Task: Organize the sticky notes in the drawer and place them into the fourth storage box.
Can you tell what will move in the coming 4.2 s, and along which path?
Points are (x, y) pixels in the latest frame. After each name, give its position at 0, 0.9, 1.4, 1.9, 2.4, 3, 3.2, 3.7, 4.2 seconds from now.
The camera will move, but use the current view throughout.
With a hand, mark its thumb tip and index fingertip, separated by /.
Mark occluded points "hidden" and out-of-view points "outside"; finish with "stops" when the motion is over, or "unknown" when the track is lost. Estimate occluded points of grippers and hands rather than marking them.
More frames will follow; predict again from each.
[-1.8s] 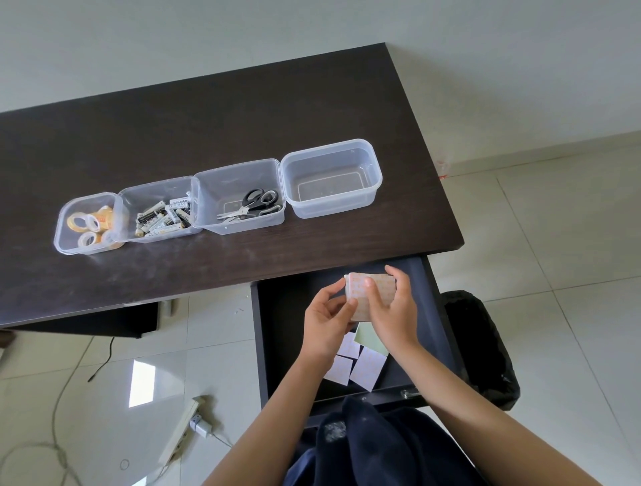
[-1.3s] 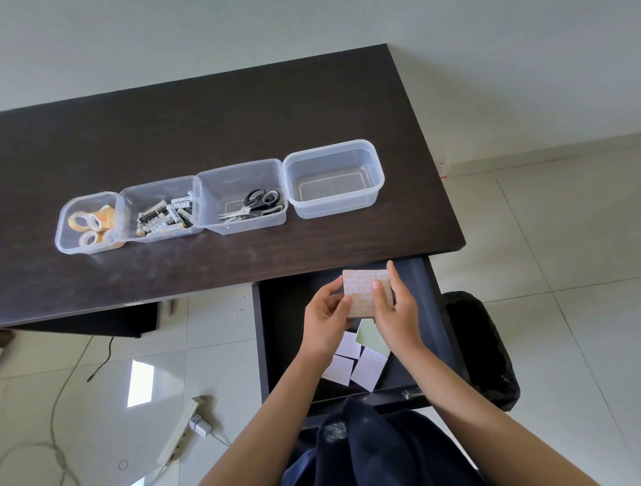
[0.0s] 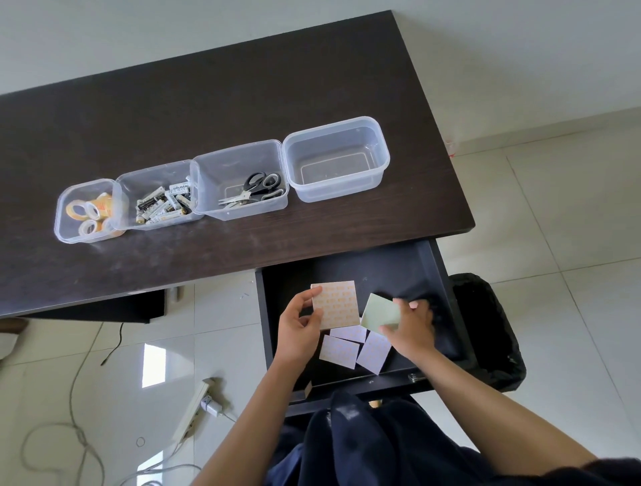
stack of sticky note pads: (337, 305) (347, 299) (345, 296) (348, 293) (355, 291) (353, 294) (353, 295) (353, 299) (334, 308)
green sticky note pad: (380, 314) (369, 283) (368, 283) (361, 291) (358, 290) (355, 295) (354, 297) (352, 301) (333, 309)
left hand: (318, 310)/(321, 292) (330, 304)/(333, 284) (334, 302)/(332, 282) (339, 294)/(336, 275) (339, 297)/(331, 269) (335, 302)/(329, 270) (340, 300)/(332, 273) (340, 310)/(327, 276) (317, 317)/(311, 293)
right hand: (383, 330)/(394, 305) (363, 286)/(371, 272) (352, 291)/(359, 280) (362, 277)/(360, 257) (358, 274)/(368, 258) (357, 276)/(361, 259) (355, 278)/(361, 259) (355, 282)/(355, 262) (365, 283)/(362, 268)

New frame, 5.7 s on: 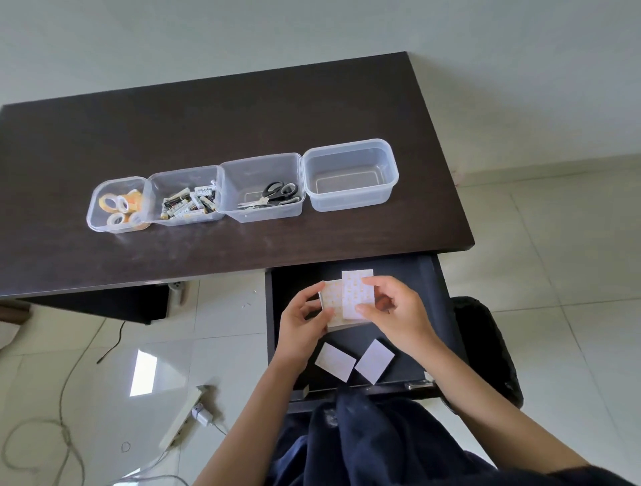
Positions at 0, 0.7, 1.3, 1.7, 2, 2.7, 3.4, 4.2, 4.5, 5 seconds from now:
stack of sticky note pads: (342, 306) (342, 302) (345, 303) (351, 300) (351, 298) (349, 297) (356, 299) (313, 316) (314, 321) (321, 311)
small lilac sticky note pad: (358, 294) (345, 292) (348, 293) (345, 295) (342, 293) (339, 292) (351, 292) (304, 312) (305, 316) (312, 305)
small lilac sticky note pad: (375, 361) (375, 361) (375, 361) (375, 361) (375, 361) (375, 361) (375, 361) (373, 360) (368, 365) (377, 304)
left hand: (332, 311)/(329, 287) (329, 307)/(321, 279) (331, 307)/(324, 278) (330, 302)/(329, 275) (333, 303)/(328, 274) (331, 307)/(326, 274) (340, 311)/(340, 279) (298, 326)/(292, 297) (299, 329)/(294, 300) (305, 319)/(301, 291)
right hand: (359, 307)/(362, 283) (348, 310)/(357, 277) (348, 310)/(362, 275) (348, 311)/(362, 275) (346, 310)/(359, 273) (343, 310)/(353, 272) (351, 284)/(365, 257) (372, 361)/(369, 340) (379, 369)/(376, 351) (390, 315)/(385, 300)

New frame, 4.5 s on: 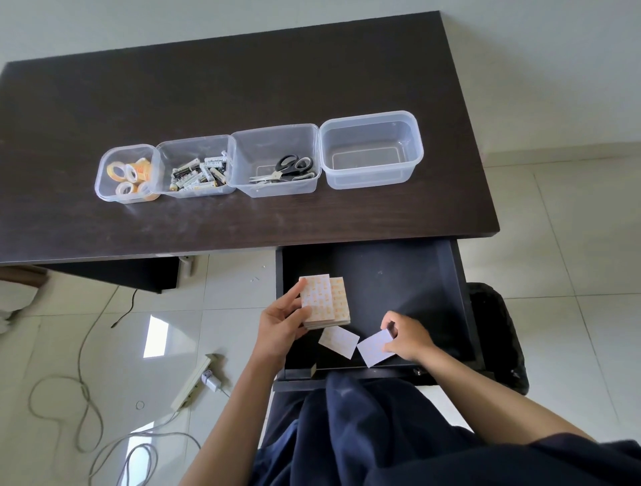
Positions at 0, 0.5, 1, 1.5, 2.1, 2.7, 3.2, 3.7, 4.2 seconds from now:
stack of sticky note pads: (325, 303) (333, 294) (349, 288) (348, 288) (351, 281) (353, 278) (348, 275) (333, 281) (290, 299)
small lilac sticky note pad: (377, 348) (391, 289) (355, 273) (348, 276) (345, 275) (345, 270) (338, 266) (324, 272) (281, 292)
left hand: (309, 311)/(305, 281) (316, 301)/(313, 272) (335, 296)/(332, 265) (334, 295)/(325, 261) (331, 292)/(325, 259) (340, 283)/(332, 251) (330, 279)/(316, 247) (318, 284)/(310, 258) (275, 304)/(267, 281)
right hand: (388, 352)/(386, 334) (403, 300)/(400, 285) (359, 291)/(363, 263) (351, 295)/(358, 264) (348, 294)/(358, 262) (347, 289)/(358, 257) (338, 286)/(347, 255) (335, 289)/(340, 264) (337, 352)/(332, 334)

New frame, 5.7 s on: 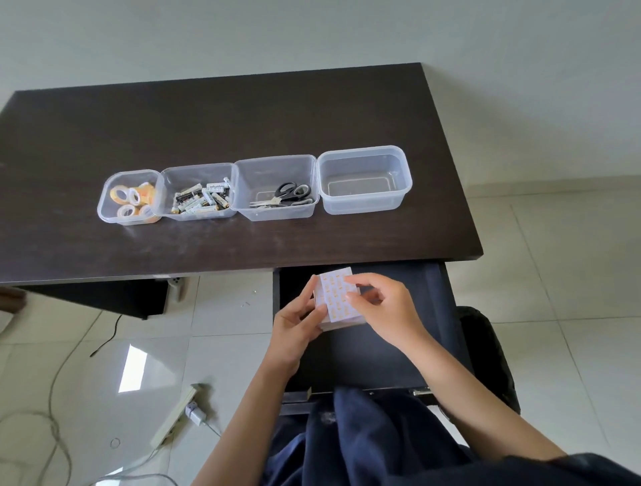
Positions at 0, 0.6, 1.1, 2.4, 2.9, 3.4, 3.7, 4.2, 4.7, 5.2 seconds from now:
stack of sticky note pads: (340, 302) (335, 301) (333, 298) (342, 292) (342, 289) (341, 284) (346, 279) (352, 275) (356, 255) (356, 172)
small lilac sticky note pad: (340, 294) (330, 295) (324, 295) (336, 291) (337, 289) (336, 284) (343, 278) (350, 273) (355, 251) (350, 158)
left hand: (325, 307)/(318, 278) (322, 305)/(309, 275) (320, 299)/(308, 271) (331, 292)/(317, 268) (329, 292)/(315, 267) (330, 285)/(317, 263) (328, 280)/(317, 259) (343, 273)/(335, 255) (347, 249)/(349, 232) (347, 162)/(349, 138)
right hand: (350, 295)/(346, 281) (339, 296)/(340, 278) (329, 296)/(334, 276) (348, 287)/(367, 263) (341, 293)/(362, 258) (342, 283)/(357, 249) (351, 280)/(357, 247) (358, 273)/(365, 240) (357, 253)/(366, 217) (354, 167)/(362, 137)

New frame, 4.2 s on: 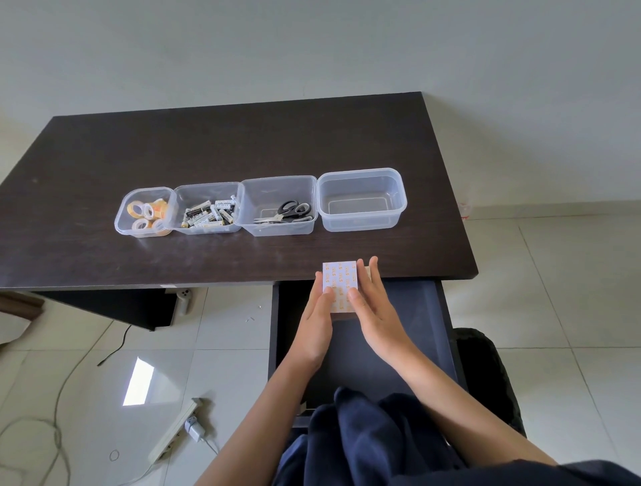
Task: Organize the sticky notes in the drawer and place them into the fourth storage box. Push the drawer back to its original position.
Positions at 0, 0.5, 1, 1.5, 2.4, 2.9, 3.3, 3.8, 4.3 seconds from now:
stack of sticky note pads: (345, 290) (349, 270) (350, 192) (339, 194) (343, 210) (341, 207) stops
small lilac sticky note pad: (340, 287) (344, 266) (343, 183) (332, 187) (338, 203) (335, 200) stops
left hand: (334, 286)/(329, 270) (337, 263)/(342, 248) (341, 183)/(343, 161) (337, 217)/(320, 167) (337, 214)/(325, 170) (337, 215)/(326, 170) (336, 215)/(325, 170) (337, 214)/(322, 165) (337, 286)/(328, 253)
right hand: (348, 286)/(357, 256) (347, 267)/(357, 234) (348, 187)/(355, 160) (334, 189)/(337, 169) (343, 196)/(357, 194) (339, 199)/(350, 198) (346, 193)/(355, 187) (349, 189)/(353, 182) (353, 271)/(349, 260)

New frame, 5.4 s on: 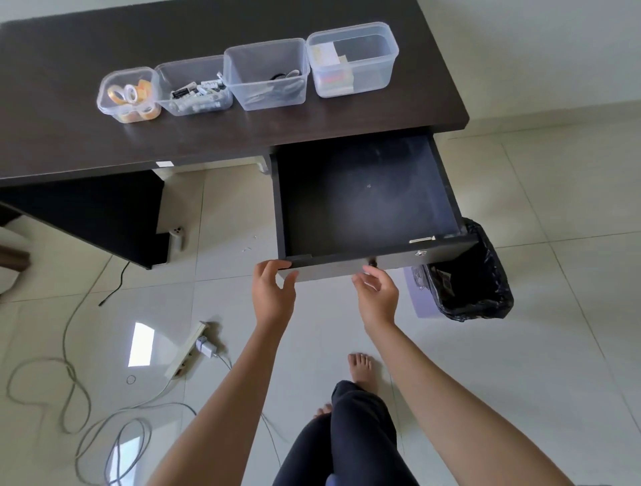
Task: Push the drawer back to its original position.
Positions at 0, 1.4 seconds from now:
black desk drawer: (365, 200) (360, 171)
left hand: (293, 271)/(290, 265) (277, 176)/(277, 174)
right hand: (356, 275)/(361, 268) (344, 178)/(387, 167)

